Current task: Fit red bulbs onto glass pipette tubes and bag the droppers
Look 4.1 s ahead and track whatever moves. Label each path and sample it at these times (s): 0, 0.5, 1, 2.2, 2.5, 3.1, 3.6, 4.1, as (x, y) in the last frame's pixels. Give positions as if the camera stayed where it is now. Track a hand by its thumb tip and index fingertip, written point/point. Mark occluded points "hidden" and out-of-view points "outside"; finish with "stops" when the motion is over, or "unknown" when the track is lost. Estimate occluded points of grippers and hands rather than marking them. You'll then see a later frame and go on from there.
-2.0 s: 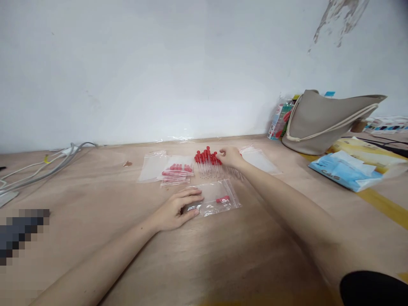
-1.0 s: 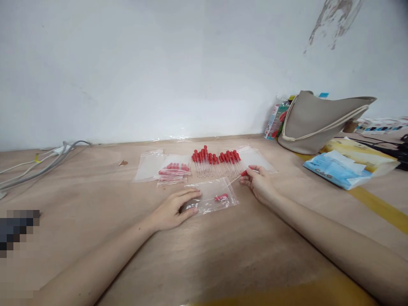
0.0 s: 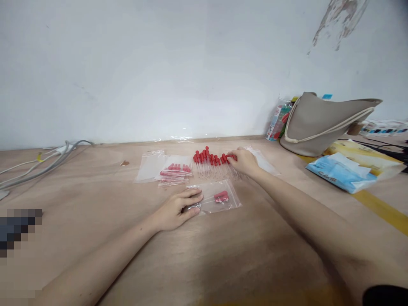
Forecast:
red-bulb glass dropper: (230, 163) (227, 157) (244, 175) (213, 195) stops
red-bulb glass dropper: hidden hidden hidden hidden (233, 165) (227, 160) (244, 175) (239, 176)
right hand: (229, 158)/(228, 158) (222, 149)/(225, 151) (253, 158)/(256, 164) (231, 188)/(228, 187) (230, 162)/(229, 161) (227, 155)/(225, 153) (250, 161)/(254, 162) (247, 165)/(252, 166)

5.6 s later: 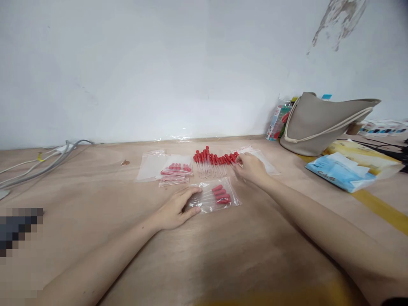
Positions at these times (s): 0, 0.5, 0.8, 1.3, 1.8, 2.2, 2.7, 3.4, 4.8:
red-bulb glass dropper: (240, 165) (234, 162) (240, 168) (237, 173) (240, 173) (233, 174) (221, 183) (218, 182) (211, 190)
left hand: (199, 209)/(203, 191) (198, 208)/(198, 201) (198, 209)/(197, 203) (196, 209)/(200, 191) (196, 209)/(203, 198) (196, 209)/(203, 198) (196, 208)/(201, 189) (197, 208)/(201, 189) (197, 209)/(206, 195)
right hand: (236, 165)/(236, 164) (232, 160)/(234, 163) (236, 164)/(245, 154) (238, 169)/(246, 169) (240, 168)/(247, 168) (234, 169)/(242, 170) (222, 180)/(228, 178) (223, 179)/(227, 176) (219, 184)/(222, 184)

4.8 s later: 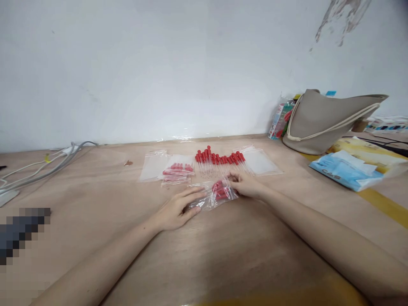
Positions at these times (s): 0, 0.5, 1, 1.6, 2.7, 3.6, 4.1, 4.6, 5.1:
clear zip bag: (214, 195) (214, 194) (214, 194) (215, 194) (228, 175) (180, 170) stops
clear zip bag: (154, 166) (154, 166) (154, 166) (154, 166) (154, 166) (133, 147) (212, 198) (209, 196) (208, 195)
red-bulb glass dropper: hidden hidden hidden hidden hidden hidden (210, 158) (211, 157) (236, 174)
left hand: (199, 209)/(208, 194) (199, 209)/(210, 197) (199, 209)/(210, 197) (200, 209)/(211, 197) (155, 172)/(156, 164) (131, 165)/(132, 162) (190, 208)/(199, 208) (198, 217)/(208, 206) (197, 213)/(203, 206)
right hand: (221, 183)/(224, 183) (224, 192)/(235, 196) (221, 191)/(226, 192) (227, 177)/(237, 187) (235, 167)/(234, 152) (209, 178)/(209, 176) (209, 160)/(211, 157) (209, 159)/(214, 149) (232, 174)/(245, 161)

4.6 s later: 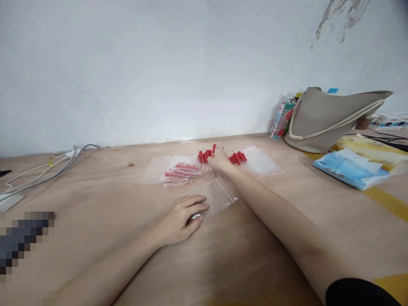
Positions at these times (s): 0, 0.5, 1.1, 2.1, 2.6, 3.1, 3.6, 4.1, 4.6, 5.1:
red-bulb glass dropper: (213, 157) (238, 174) (224, 191) (215, 203) stops
red-bulb glass dropper: hidden hidden hidden hidden hidden (221, 163) (241, 168) (244, 175) (227, 189) (214, 201)
left hand: (201, 218)/(211, 207) (200, 214)/(206, 207) (201, 214)/(207, 195) (201, 213)/(210, 201) (199, 211)/(209, 203) (201, 213)/(212, 204) (201, 213)/(211, 202) (201, 213)/(211, 202) (201, 212)/(208, 193) (201, 212)/(209, 199)
right hand: (211, 160)/(215, 149) (234, 174)/(247, 160) (229, 190)/(234, 183) (229, 200)/(227, 204) (233, 194)/(233, 196) (218, 158)/(218, 159) (244, 152)/(247, 152) (250, 160)/(255, 160) (231, 191)/(233, 186) (230, 189)/(230, 192)

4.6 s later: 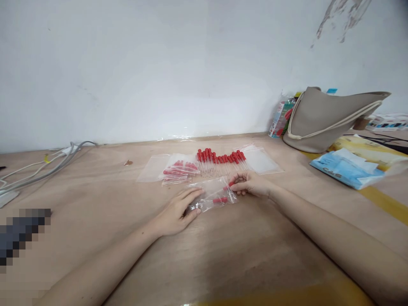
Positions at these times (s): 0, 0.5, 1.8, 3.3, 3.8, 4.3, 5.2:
red-bulb glass dropper: (225, 188) (213, 199) (212, 199) hidden hidden hidden hidden
red-bulb glass dropper: hidden hidden (232, 177) (211, 196) (211, 196) (211, 196) hidden
red-bulb glass dropper: hidden hidden hidden (222, 165) (237, 173) (224, 181) (209, 193)
right hand: (229, 190)/(231, 185) (228, 188)/(228, 191) (231, 177)/(238, 164) (220, 166)/(222, 165) (233, 166)/(240, 155) (233, 173)/(234, 171) (223, 168)/(222, 166)

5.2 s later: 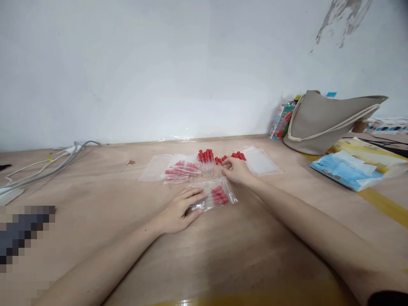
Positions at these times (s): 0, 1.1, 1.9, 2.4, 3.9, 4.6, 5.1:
clear zip bag: (213, 194) (212, 194) (211, 195) (212, 194) (171, 167) stops
clear zip bag: (155, 167) (155, 167) (155, 167) (155, 167) (136, 161) (191, 174) (211, 196)
red-bulb glass dropper: (221, 166) (234, 175) (211, 189) hidden hidden hidden hidden
left hand: (201, 211)/(209, 195) (201, 211)/(208, 194) (201, 210)/(208, 192) (200, 210)/(208, 194) (136, 163)/(138, 160) (190, 198)/(198, 190) (200, 212)/(208, 204)
right hand: (224, 168)/(223, 166) (236, 171)/(240, 166) (220, 184)/(221, 183) (224, 176)/(225, 181) (163, 168)/(162, 175) (194, 182)/(192, 182) (214, 159)/(218, 164)

